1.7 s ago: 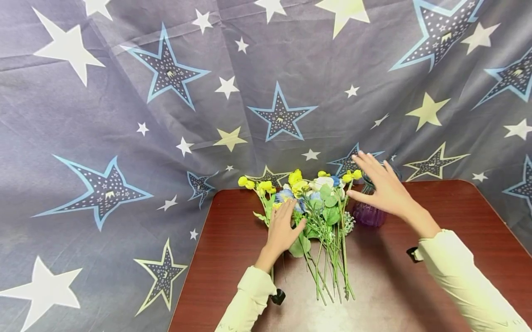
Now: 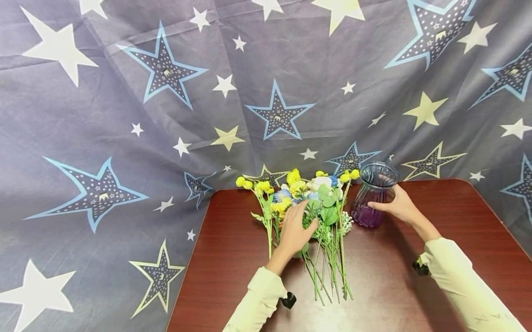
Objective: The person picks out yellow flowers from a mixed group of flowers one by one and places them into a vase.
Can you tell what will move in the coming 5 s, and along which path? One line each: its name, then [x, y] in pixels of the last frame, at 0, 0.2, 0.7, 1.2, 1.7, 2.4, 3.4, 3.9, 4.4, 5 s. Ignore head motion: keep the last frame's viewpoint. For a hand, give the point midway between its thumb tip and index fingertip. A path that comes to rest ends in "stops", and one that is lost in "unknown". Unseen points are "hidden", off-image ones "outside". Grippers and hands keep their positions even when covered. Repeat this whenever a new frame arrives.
left hand: [306, 208] [312, 206] [323, 208] [329, 216] [334, 224] [336, 230] [338, 231] [339, 229] stops

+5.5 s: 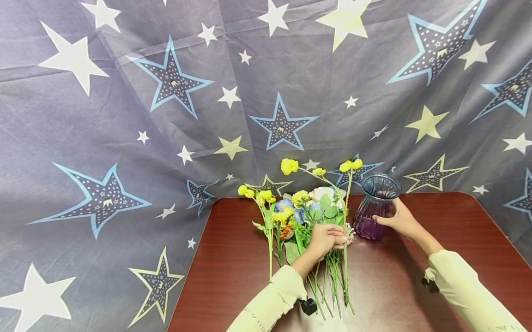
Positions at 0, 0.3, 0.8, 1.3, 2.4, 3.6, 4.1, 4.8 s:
branching yellow poppy stem: [346, 212] [347, 208] [351, 200] [349, 180] [362, 141] [376, 109] [395, 112] [392, 105]
left hand: [339, 233] [340, 232] [344, 223] [343, 202] [355, 170] [365, 142] [372, 145] [374, 140]

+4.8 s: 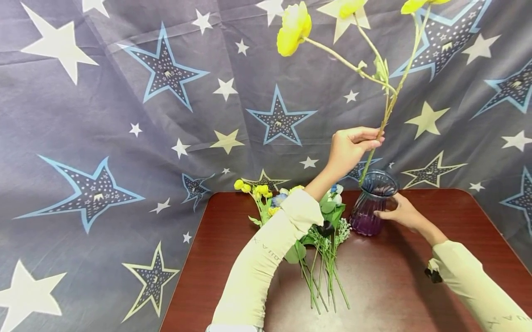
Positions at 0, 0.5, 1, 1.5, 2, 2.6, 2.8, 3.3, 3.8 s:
branching yellow poppy stem: [393, 101] [397, 101] [399, 112] [400, 122] [400, 136] [398, 148] [400, 149] [400, 151] [399, 156]
left hand: [374, 136] [381, 137] [383, 146] [383, 154] [383, 163] [378, 171] [379, 173] [385, 175] [386, 177]

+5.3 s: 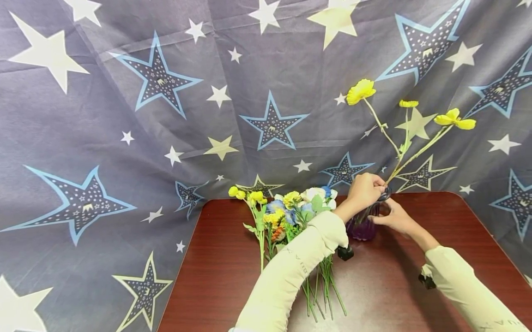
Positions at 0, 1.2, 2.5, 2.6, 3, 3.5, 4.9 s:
left hand: [376, 186] [375, 189] [366, 180] [363, 178] [349, 176] [325, 185] [303, 220]

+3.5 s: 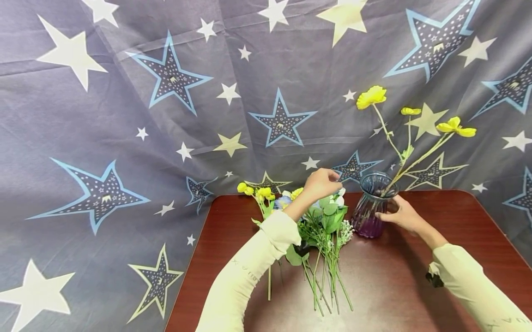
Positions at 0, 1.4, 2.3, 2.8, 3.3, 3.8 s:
yellow carnation with leafy stem: [298, 194] [298, 194] [298, 194] [298, 194] [298, 194] [312, 211]
left hand: [332, 181] [310, 216] [313, 230] stops

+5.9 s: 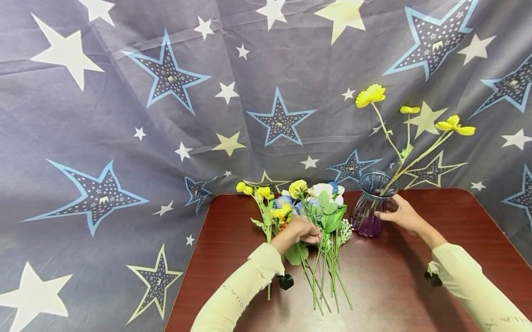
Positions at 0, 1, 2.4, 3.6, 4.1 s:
yellow carnation with leafy stem: [312, 215] [314, 197] [327, 170] [329, 135] [330, 124]
left hand: [313, 231] [315, 215] [326, 194] [332, 158] [337, 145]

